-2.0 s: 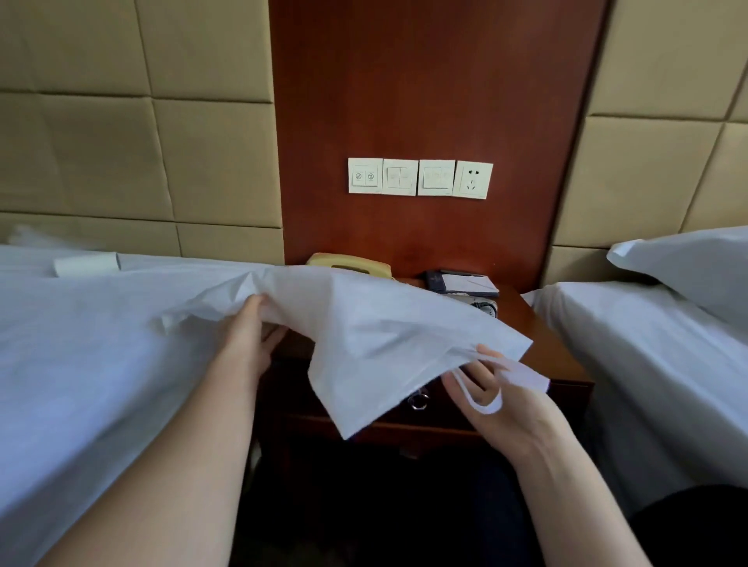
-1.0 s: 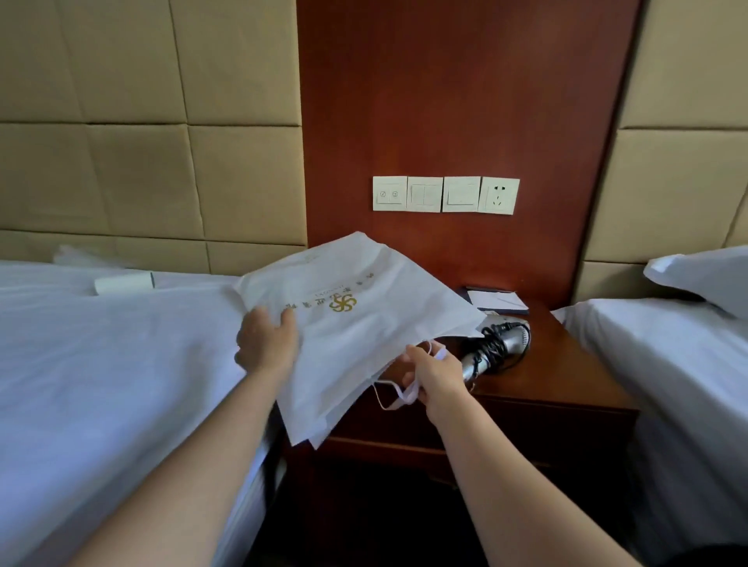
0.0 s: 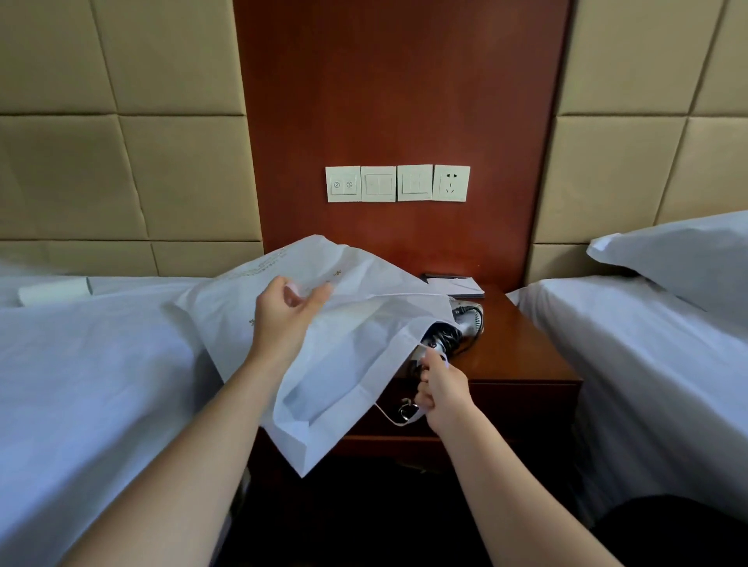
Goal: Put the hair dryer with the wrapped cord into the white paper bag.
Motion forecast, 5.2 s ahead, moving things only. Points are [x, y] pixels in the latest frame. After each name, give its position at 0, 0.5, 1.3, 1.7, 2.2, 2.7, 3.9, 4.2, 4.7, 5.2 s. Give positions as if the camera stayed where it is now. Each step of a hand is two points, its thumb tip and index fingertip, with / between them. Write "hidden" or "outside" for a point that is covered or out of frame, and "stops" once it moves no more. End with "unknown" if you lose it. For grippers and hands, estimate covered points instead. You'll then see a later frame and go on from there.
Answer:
white paper bag with gold logo: [325, 333] [324, 338] [311, 329] [311, 332] [325, 327] [334, 336] [326, 307] [276, 314] [251, 320] [261, 358]
silver hair dryer with wrapped black cord: [450, 333] [450, 333] [434, 312] [433, 325] [453, 325] [481, 317] [333, 313] [317, 305] [281, 311] [274, 320]
left hand: [329, 286]/[304, 299] [333, 310]/[314, 317] [292, 271]/[278, 284] [292, 272]/[286, 285] [310, 265]/[305, 282] [319, 257]/[316, 275] [345, 177]/[329, 200] [295, 186]/[288, 209] [252, 197]/[235, 221] [265, 239]/[246, 261]
right hand: [421, 357]/[420, 364] [434, 358]/[422, 359] [420, 326]/[466, 298] [422, 351]/[443, 309] [434, 344]/[461, 313] [467, 325]/[487, 301] [332, 305]/[366, 299] [321, 305]/[347, 306] [279, 309]/[307, 305] [277, 347]/[272, 336]

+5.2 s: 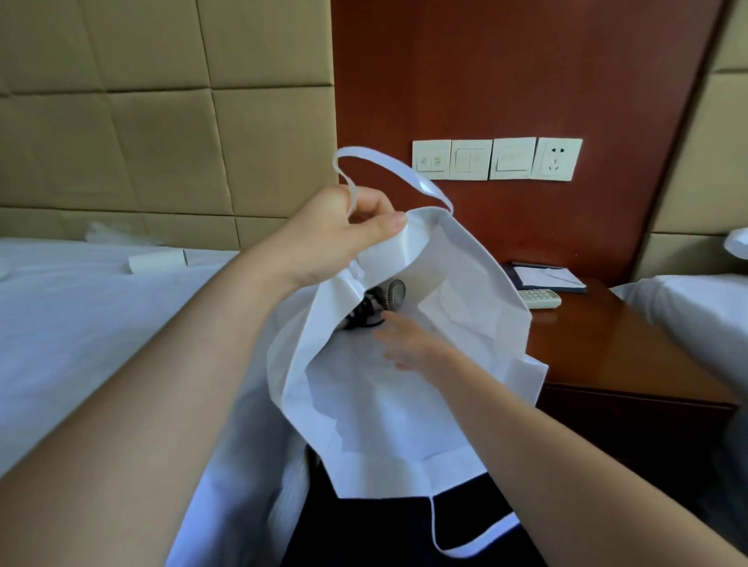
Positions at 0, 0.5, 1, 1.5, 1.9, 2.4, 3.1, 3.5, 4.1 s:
white paper bag with gold logo: [397, 351] [418, 388] [423, 382] [407, 386] [408, 377] [438, 357] [394, 278] [368, 273] [373, 284]
left hand: [403, 217]/[388, 241] [435, 309]/[413, 323] [405, 466]/[422, 422] [336, 462]/[306, 467] [307, 471]/[317, 468] [309, 408]/[315, 384] [272, 272]/[290, 267] [274, 246]/[282, 250] [357, 258]/[300, 249]
right hand: [378, 333]/[370, 321] [526, 369]/[512, 391] [602, 361]/[578, 367] [539, 392]/[546, 394] [541, 386]/[550, 389] [605, 385]/[578, 345] [529, 203]/[523, 191] [454, 204]/[438, 207] [429, 257]/[437, 277]

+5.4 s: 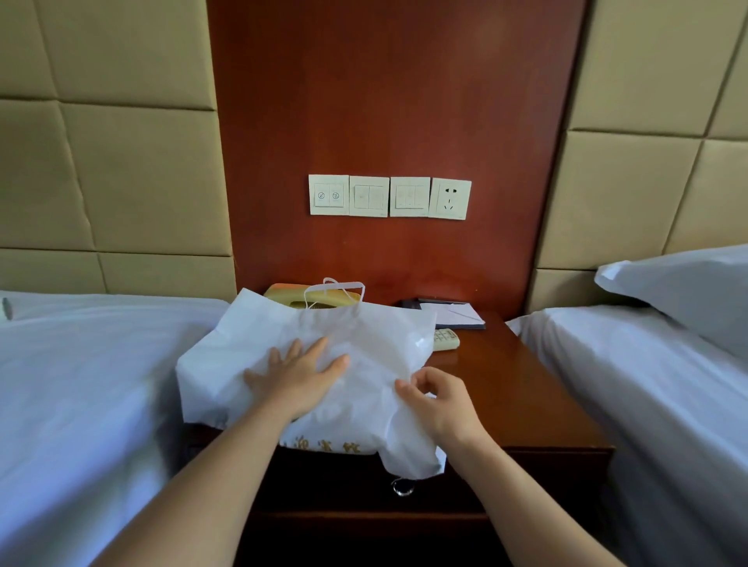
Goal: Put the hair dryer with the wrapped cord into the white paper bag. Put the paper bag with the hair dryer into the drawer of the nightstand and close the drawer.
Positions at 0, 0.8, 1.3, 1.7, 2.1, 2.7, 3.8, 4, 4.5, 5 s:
white paper bag with gold logo: [321, 374] [327, 382] [365, 377] [378, 359] [383, 357] [384, 366] [384, 366] [384, 366] [376, 355] [375, 357]
wooden drawer with ring pull: [402, 483] [402, 483] [402, 483] [402, 483] [402, 483] [400, 483] outside stops
left hand: [345, 354]/[326, 333] [346, 360]/[324, 342] [396, 382]/[373, 348] [413, 376]/[400, 341] [401, 394]/[394, 351] [372, 502]/[367, 438] [408, 563]/outside [413, 485]/[402, 519] [332, 353]/[296, 318] [341, 350]/[295, 357]
right hand: [395, 377]/[413, 399] [402, 389]/[429, 415] [499, 379]/[492, 407] [510, 367]/[497, 386] [471, 436]/[461, 451] [401, 487]/[406, 525] [437, 566]/outside [440, 486]/[458, 519] [415, 335]/[438, 317] [409, 347]/[459, 340]

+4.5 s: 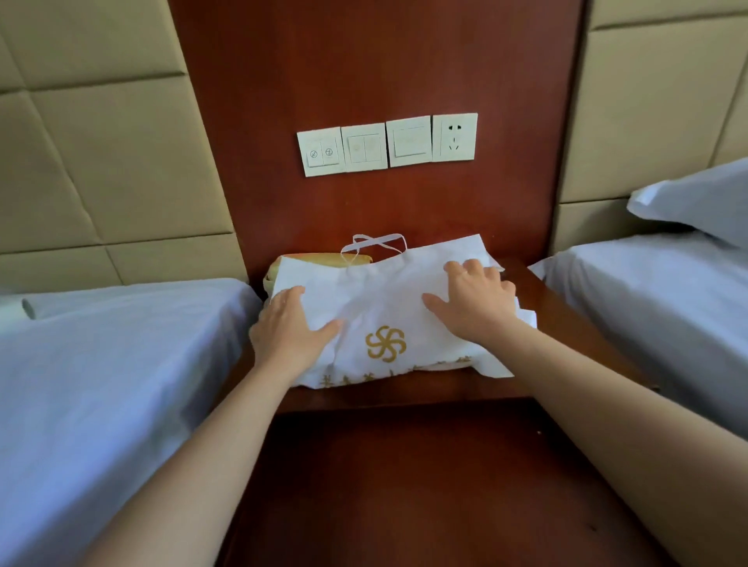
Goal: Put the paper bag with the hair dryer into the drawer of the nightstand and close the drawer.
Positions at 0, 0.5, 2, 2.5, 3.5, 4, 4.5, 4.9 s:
white paper bag with gold logo: [386, 316] [386, 318] [451, 457] [425, 477] [425, 489] [430, 543] [428, 512] [435, 509]
left hand: [339, 318]/[299, 286] [349, 315]/[307, 327] [378, 422]/[315, 419] [375, 473]/[300, 453] [402, 403]/[377, 345] [415, 465]/[390, 439] [383, 434]/[360, 406] [380, 422]/[376, 418]
right hand: [424, 290]/[449, 268] [421, 303]/[476, 290] [496, 448]/[502, 418] [465, 497]/[496, 443] [432, 400]/[449, 331] [436, 465]/[435, 423] [450, 417]/[462, 404] [409, 472]/[420, 427]

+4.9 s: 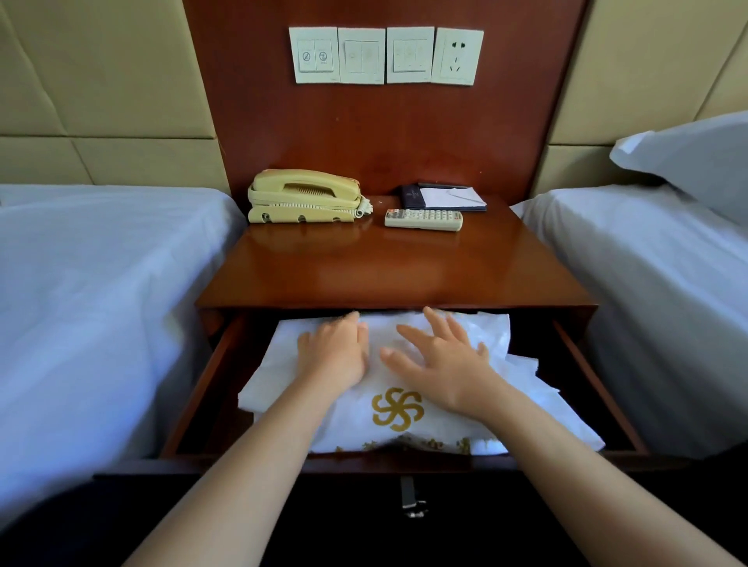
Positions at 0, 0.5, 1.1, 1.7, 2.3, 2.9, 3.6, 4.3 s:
white paper bag with gold logo: [400, 386] [395, 377] [399, 351] [398, 352] [400, 344] [399, 357] [400, 343] [403, 337]
wooden drawer with ring pull: [413, 496] [413, 496] [413, 496] [413, 496] [413, 496] [413, 496] [414, 423] [414, 412]
left hand: [358, 318]/[355, 318] [400, 420]/[380, 334] [367, 360]/[330, 322] [388, 344]/[346, 319] [399, 330]/[342, 312] [397, 353]/[401, 322] [420, 347]/[407, 320] [408, 318]/[395, 333]
right hand: [382, 351]/[394, 323] [413, 421]/[427, 329] [430, 352]/[465, 314] [430, 370]/[473, 320] [423, 350]/[473, 307] [434, 368]/[421, 323] [417, 345]/[420, 314] [415, 359]/[427, 318]

